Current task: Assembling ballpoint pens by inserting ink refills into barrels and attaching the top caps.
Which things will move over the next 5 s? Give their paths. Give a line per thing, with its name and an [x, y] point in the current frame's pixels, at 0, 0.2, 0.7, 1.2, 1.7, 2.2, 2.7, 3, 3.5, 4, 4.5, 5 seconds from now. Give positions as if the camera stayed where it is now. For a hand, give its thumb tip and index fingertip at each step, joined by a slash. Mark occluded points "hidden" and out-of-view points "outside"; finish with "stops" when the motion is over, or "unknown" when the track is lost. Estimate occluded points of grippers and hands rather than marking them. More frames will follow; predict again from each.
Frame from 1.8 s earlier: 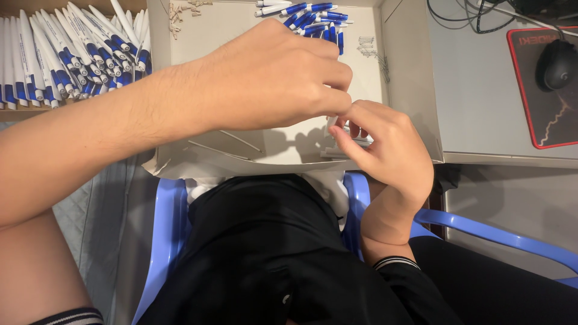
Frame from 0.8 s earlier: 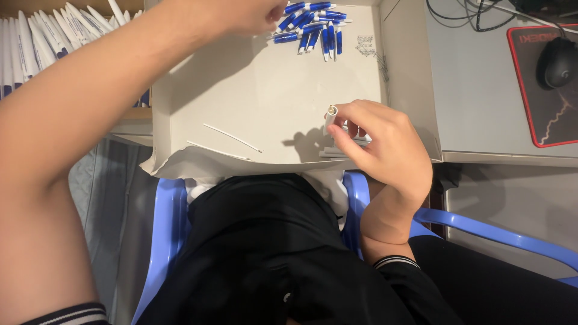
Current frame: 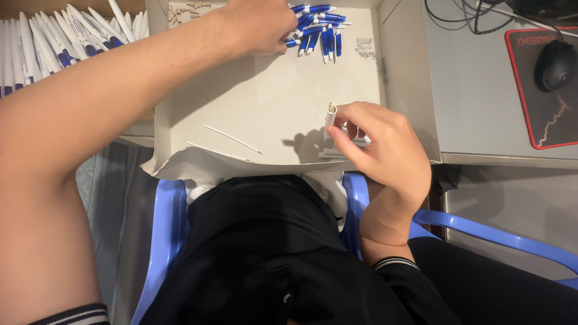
white pen barrel: [330, 122] [329, 122] [336, 120] [334, 118] [332, 118] [333, 119] [333, 120] [331, 120] [333, 121] [321, 129] [313, 113] [311, 111]
blue and white pen top cap: hidden [291, 39] [292, 26] [299, 87] [302, 94] [293, 99] [291, 100] [286, 98] [289, 108] [278, 128] [271, 112] [270, 113]
small beige click mechanism piece: [331, 107] [330, 107] [336, 104] [326, 103] [322, 105] [315, 106] [312, 108] [309, 107] hidden hidden hidden hidden
left hand: [280, 46]/[271, 39] [278, 44]/[272, 35] [280, 44]/[287, 31] [300, 94]/[303, 83] [303, 103]/[306, 90] [291, 107]/[295, 95] [290, 110]/[293, 97] [285, 107]/[287, 95] [289, 120]/[294, 107] [279, 142]/[296, 121] [273, 117]/[273, 110] [279, 123]/[278, 108]
right hand: [335, 126]/[339, 134] [335, 126]/[338, 134] [340, 127]/[347, 133] [339, 126]/[339, 129] [339, 125]/[337, 126] [338, 125]/[333, 124] [338, 124]/[333, 123] [337, 125]/[332, 124] [339, 124]/[328, 118] [329, 129]/[317, 121] [346, 116]/[342, 111] [345, 107]/[339, 109]

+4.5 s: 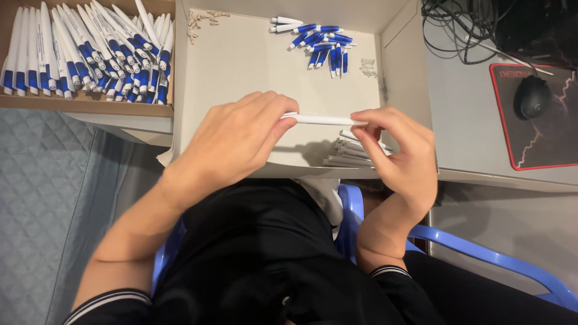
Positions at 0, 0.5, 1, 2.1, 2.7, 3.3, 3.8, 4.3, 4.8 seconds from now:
left hand: [290, 121]/[289, 115] [294, 128]/[292, 114] [292, 124]/[293, 117] [286, 119]/[286, 118] [294, 131]/[289, 114] [287, 119]/[284, 120] [296, 129]/[290, 116] [288, 120]/[282, 127] [298, 135]/[287, 120]
right hand: [356, 126]/[354, 120] [356, 117]/[350, 119] [356, 120]/[348, 119] [350, 123]/[350, 120] [353, 121]/[350, 126] [350, 123]/[347, 123] [350, 123]/[347, 130] [344, 128]/[347, 122] [347, 125]/[346, 127]

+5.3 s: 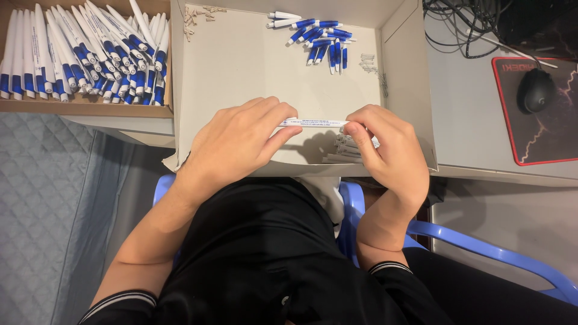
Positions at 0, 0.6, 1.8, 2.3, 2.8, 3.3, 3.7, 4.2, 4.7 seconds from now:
white pen barrel: [319, 123] [320, 121] [318, 123] [318, 123] [319, 126] [314, 129] [314, 130] [293, 89] [54, 16]
blue and white pen top cap: hidden hidden hidden hidden hidden hidden [274, 130] [248, 112] [58, 51]
left hand: [295, 130]/[287, 122] [295, 128]/[286, 121] [296, 132]/[286, 123] [295, 131]/[287, 124] [297, 131]/[283, 131] [298, 137]/[284, 126] [298, 137]/[285, 121] [252, 121]/[259, 96] [62, 48]/[68, 42]

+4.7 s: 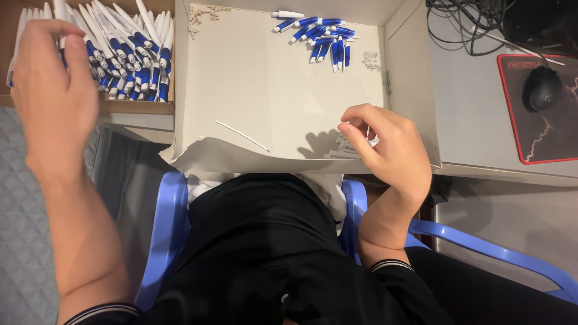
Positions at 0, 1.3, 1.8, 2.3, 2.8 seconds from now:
white pen barrel: [60, 11] [43, 65] stops
blue and white pen top cap: [63, 45] [72, 88] stops
thin white ink refill: [243, 136] [243, 136] [265, 146] [263, 138] [284, 118]
left hand: [68, 42]/[74, 36] [235, 131]/[229, 129] [236, 147]/[235, 145] [245, 135]/[243, 129] [260, 121]/[253, 117]

